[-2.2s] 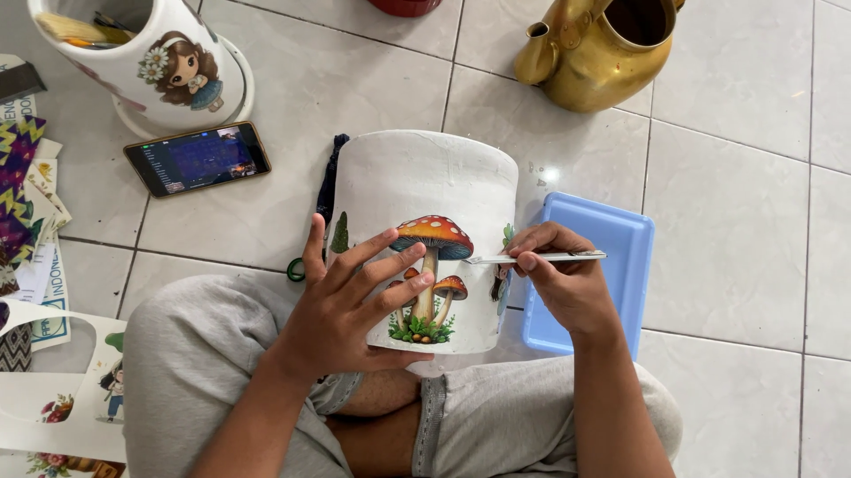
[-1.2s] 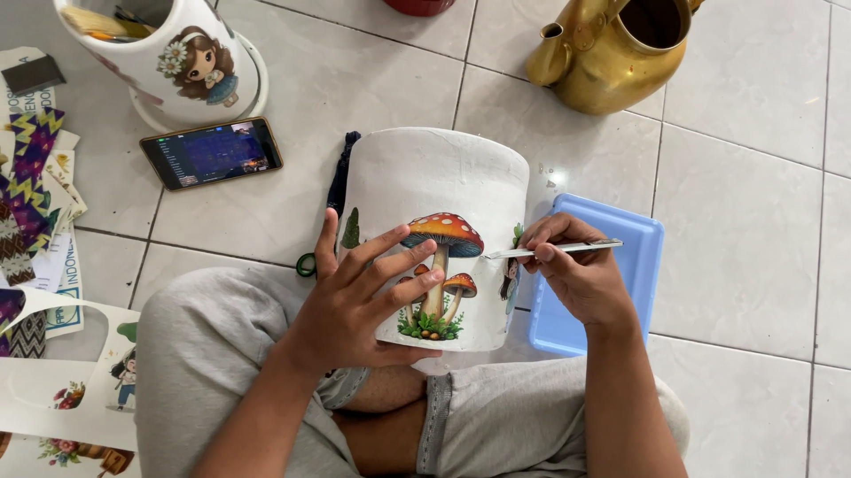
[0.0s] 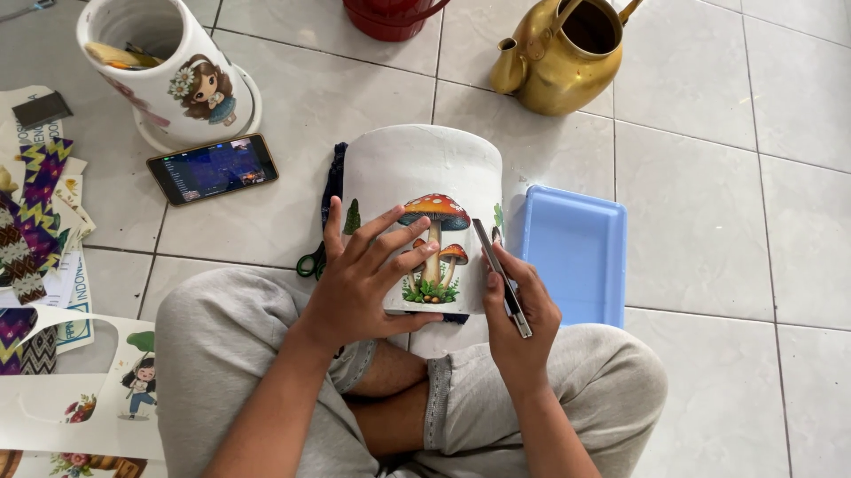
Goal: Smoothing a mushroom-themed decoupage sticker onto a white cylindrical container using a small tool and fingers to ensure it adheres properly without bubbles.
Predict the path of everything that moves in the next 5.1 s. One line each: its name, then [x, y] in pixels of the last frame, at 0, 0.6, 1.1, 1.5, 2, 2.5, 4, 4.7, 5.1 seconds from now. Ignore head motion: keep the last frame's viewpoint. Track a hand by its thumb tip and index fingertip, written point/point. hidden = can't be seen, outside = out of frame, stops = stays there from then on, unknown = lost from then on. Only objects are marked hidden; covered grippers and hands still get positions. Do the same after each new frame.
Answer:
white cylindrical pot with mushroom sticker: [422, 219] [426, 217] [425, 218] [427, 208] [435, 201] [435, 199] [429, 204] [426, 223] [436, 229]
silver craft knife: [501, 278] [500, 280] [527, 267] [548, 185] [532, 188] [531, 187] [515, 162] [561, 259] [506, 307]
left hand: [444, 311]/[435, 249] [449, 309]/[440, 247] [450, 307]/[441, 246] [450, 302]/[439, 240] [454, 297]/[442, 234] [453, 295]/[443, 232] [444, 300]/[440, 235] [463, 318]/[456, 253] [474, 320]/[474, 255]
right hand: [494, 277]/[494, 251] [491, 279]/[494, 252] [518, 263]/[527, 241] [535, 184]/[531, 191] [514, 185]/[525, 193] [512, 183]/[525, 192] [497, 170]/[502, 171] [551, 246]/[535, 232] [495, 302]/[504, 278]

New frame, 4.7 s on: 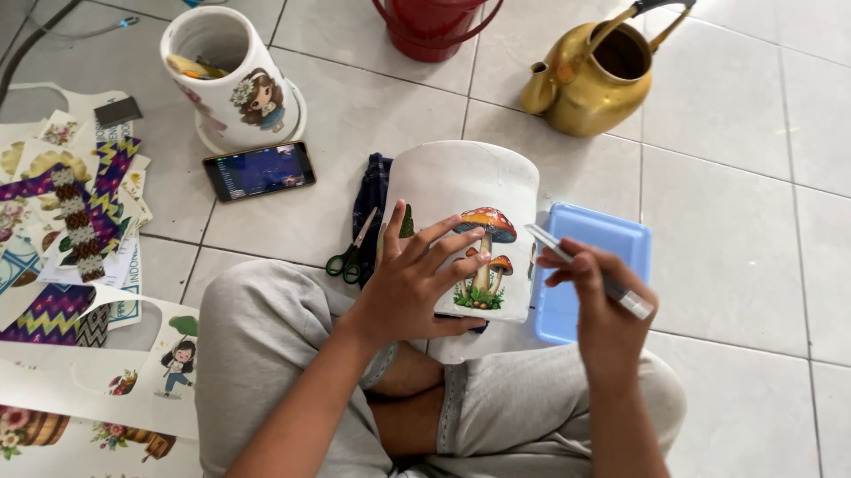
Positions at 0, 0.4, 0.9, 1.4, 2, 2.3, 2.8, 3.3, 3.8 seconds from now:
silver craft knife: [589, 271] [533, 313] [526, 308] [535, 305] [534, 307] [529, 305] [522, 306] [521, 310] [519, 315]
left hand: [491, 322]/[488, 260] [501, 325]/[505, 262] [496, 324]/[500, 258] [503, 320]/[503, 255] [502, 321]/[501, 259] [501, 320]/[500, 256] stops
right hand: [580, 258]/[564, 244] [523, 307]/[533, 285] [517, 301]/[521, 282] [530, 303]/[533, 282] [526, 300]/[530, 280] [521, 300]/[525, 279] [512, 298]/[518, 277] [512, 304]/[517, 280] [507, 308]/[514, 288]

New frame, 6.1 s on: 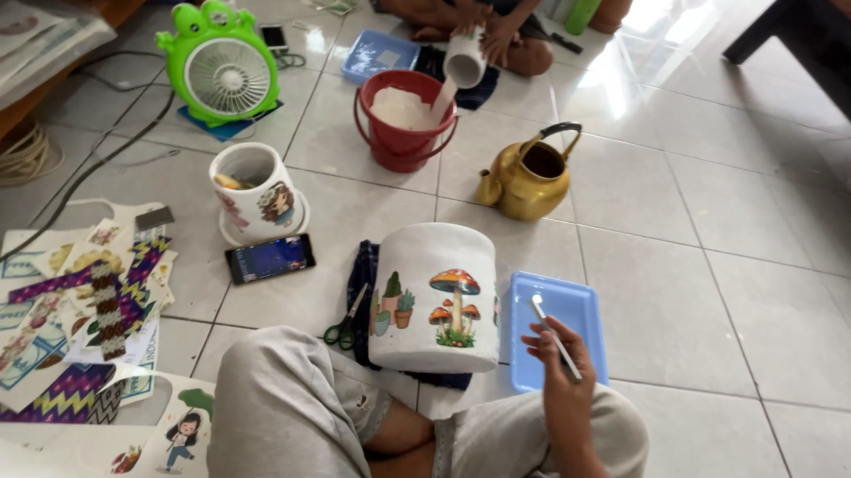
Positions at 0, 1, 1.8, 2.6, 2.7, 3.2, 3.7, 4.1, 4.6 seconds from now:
silver craft knife: [557, 340] [488, 286] [487, 284] [492, 283] [492, 283] [499, 292] [497, 294] stops
right hand: [545, 337]/[543, 321] [472, 290]/[480, 293] [471, 290]/[476, 292] [476, 287]/[482, 290] [476, 286]/[482, 290] [480, 294]/[486, 297] stops

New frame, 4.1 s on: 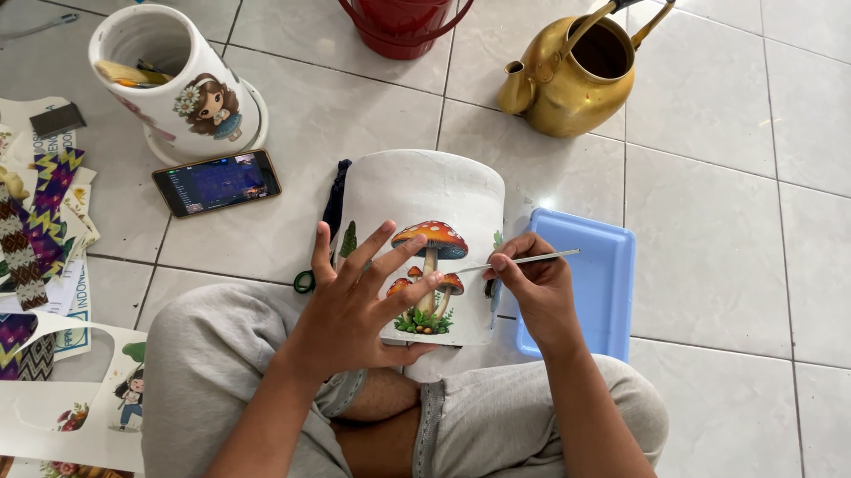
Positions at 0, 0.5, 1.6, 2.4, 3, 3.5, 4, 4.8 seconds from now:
silver craft knife: [519, 262] [515, 263] [493, 304] [484, 324] [478, 330] [481, 332] [475, 340] [479, 339]
left hand: [438, 342]/[439, 280] [431, 343]/[430, 280] [417, 341]/[410, 274] [416, 343]/[408, 275] [413, 339]/[407, 271] stops
right hand: [494, 258]/[501, 262] [490, 260]/[500, 265] [463, 281]/[488, 308] [462, 296]/[485, 325] [460, 298]/[484, 331] [464, 300]/[486, 333] [461, 307]/[480, 341] [462, 313]/[482, 344]

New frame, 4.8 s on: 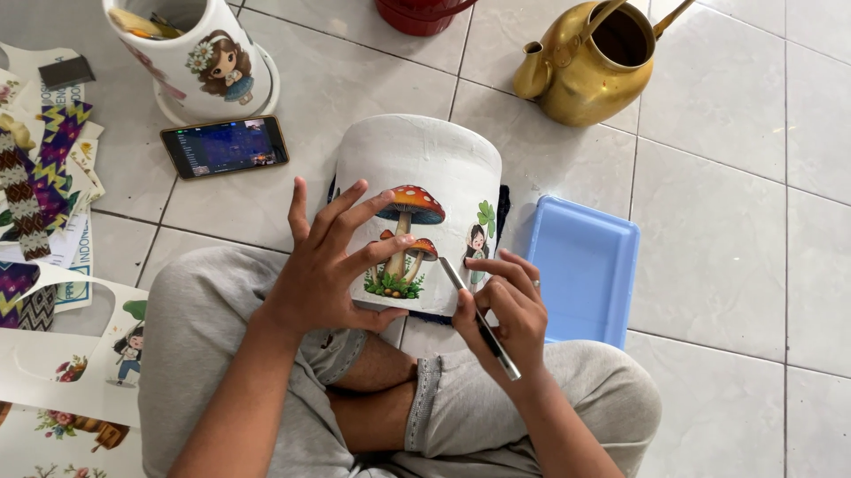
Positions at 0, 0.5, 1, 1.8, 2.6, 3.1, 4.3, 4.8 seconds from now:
silver craft knife: [479, 317] [507, 313] [494, 290] [496, 288] [492, 287] [498, 287] [505, 285] [513, 287]
left hand: [414, 310]/[409, 243] [417, 305]/[411, 240] [434, 309]/[417, 247] [433, 310]/[417, 246] [431, 310]/[415, 245] [430, 305]/[414, 243] stops
right hand: [463, 290]/[482, 323] [485, 285]/[502, 316] [476, 261]/[488, 292] [479, 260]/[490, 288] [475, 260]/[481, 290] [488, 256]/[489, 290] [495, 260]/[502, 287] [503, 263]/[516, 292]

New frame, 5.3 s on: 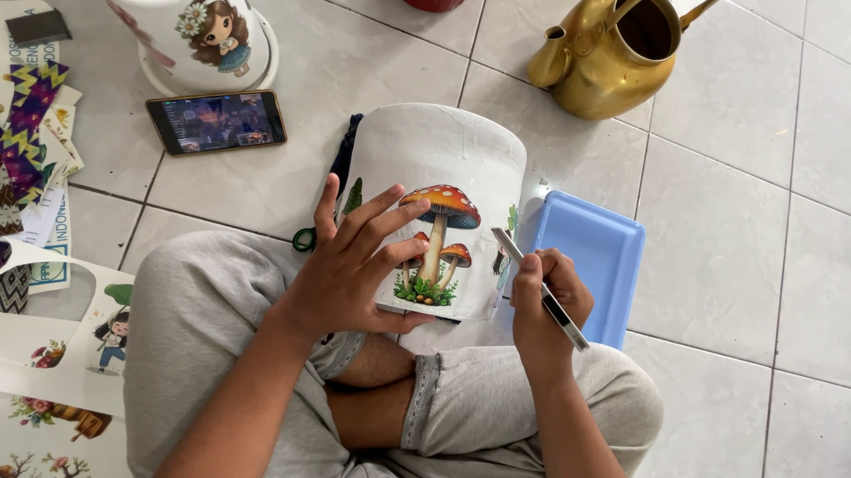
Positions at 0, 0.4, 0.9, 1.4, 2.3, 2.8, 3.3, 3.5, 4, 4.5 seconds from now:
white cylindrical pot with mushroom sticker: [435, 210] [436, 210] [440, 209] [443, 208] [441, 213] [430, 218] [445, 227] stops
silver craft knife: [540, 288] [534, 243] [555, 262] [567, 274] [572, 268] [575, 262] [605, 251] [618, 237] [607, 203] [608, 202]
left hand: [438, 318]/[423, 248] [443, 314]/[425, 249] [443, 310]/[432, 247] [452, 317]/[445, 255] [517, 308]/[513, 269] [504, 285]/[511, 264] [522, 204]/[521, 193] [557, 93]/[538, 85] outside outside
right hand: [532, 258]/[529, 301] [521, 215]/[517, 254] [541, 233]/[547, 273] [550, 249]/[563, 286] [561, 244]/[556, 280] [570, 244]/[560, 273] [605, 232]/[589, 254] [616, 216]/[601, 236] [605, 183]/[593, 202] [604, 182]/[592, 203]

